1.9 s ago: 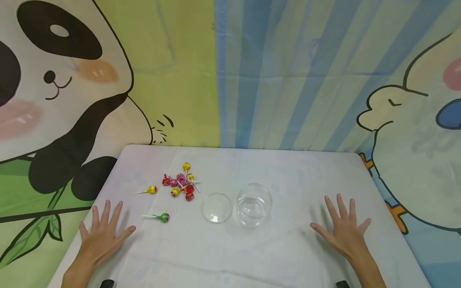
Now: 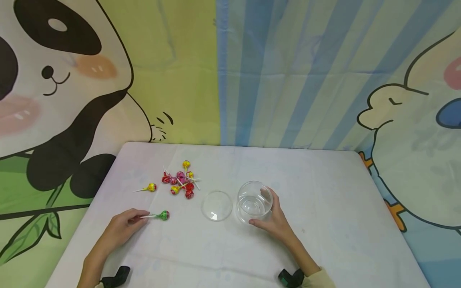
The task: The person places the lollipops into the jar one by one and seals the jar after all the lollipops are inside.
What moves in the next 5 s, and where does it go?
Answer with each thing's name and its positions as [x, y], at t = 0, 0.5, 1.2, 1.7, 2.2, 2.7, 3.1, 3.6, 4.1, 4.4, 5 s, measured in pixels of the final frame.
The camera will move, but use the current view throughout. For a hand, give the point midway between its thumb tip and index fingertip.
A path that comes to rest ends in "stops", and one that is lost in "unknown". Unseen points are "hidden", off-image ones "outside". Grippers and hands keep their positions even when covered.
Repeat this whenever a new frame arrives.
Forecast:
green lollipop: [164, 215] [165, 215] [176, 206] [197, 200] [231, 195] [245, 201] [251, 204] [248, 205] stops
left hand: [144, 218] [144, 214] [157, 201] [175, 193] [213, 188] [246, 197] [253, 197] [253, 200] [254, 200] [241, 199] [129, 192]

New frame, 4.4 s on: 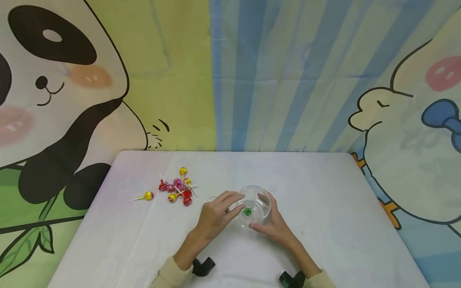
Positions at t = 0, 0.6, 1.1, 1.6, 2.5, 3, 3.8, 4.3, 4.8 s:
yellow lollipop: [148, 195] [148, 195] [148, 195] [147, 196] [197, 194] [224, 197] [252, 204] stops
left hand: [240, 203] [126, 200] [129, 203] [127, 200] [172, 190] [202, 193] [246, 201] stops

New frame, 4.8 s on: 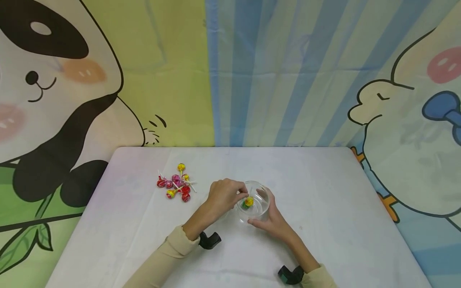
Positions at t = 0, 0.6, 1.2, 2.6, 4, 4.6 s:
red lollipop: [185, 197] [185, 197] [185, 197] [185, 197] [192, 197] [226, 191]
left hand: [246, 197] [249, 200] [252, 198] [166, 186] [174, 193] [207, 180]

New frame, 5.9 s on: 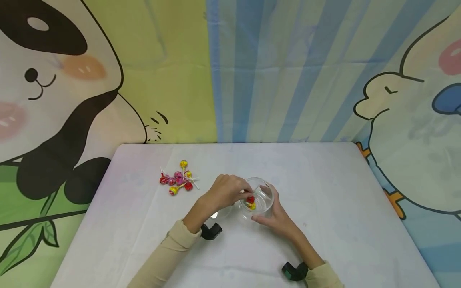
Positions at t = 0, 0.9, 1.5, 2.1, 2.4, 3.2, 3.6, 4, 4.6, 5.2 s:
red lollipop: [251, 199] [247, 210] stops
red lollipop: [189, 186] [189, 186] [189, 186] [189, 186] [189, 186] [187, 188] [190, 189] [221, 177] [256, 198] [253, 204]
left hand: [250, 197] [190, 224] [183, 225] [181, 204] [180, 177] [172, 191] [175, 191] [200, 179] [252, 193] [251, 197]

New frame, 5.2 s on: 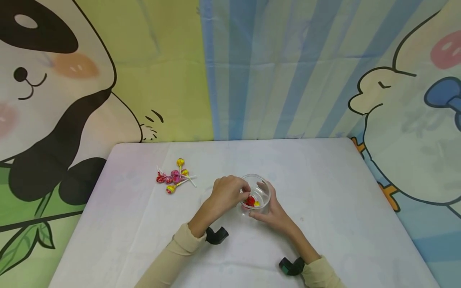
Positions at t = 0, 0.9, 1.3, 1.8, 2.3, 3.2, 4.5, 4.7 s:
pink lollipop: [175, 174] [175, 174] [175, 174] [175, 174] [174, 174] [172, 174] [244, 186] [249, 194]
left hand: [248, 194] [203, 204] [183, 222] [181, 217] [186, 180] [160, 173] [234, 183] [242, 189]

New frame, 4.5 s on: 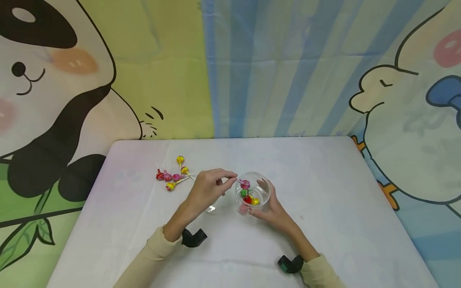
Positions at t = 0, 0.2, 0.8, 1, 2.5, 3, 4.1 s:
pink lollipop: [245, 184] [250, 192] [253, 195] [253, 194] [250, 188] stops
left hand: [234, 181] [243, 187] [250, 196] [249, 196] [192, 221] [184, 179] [184, 170]

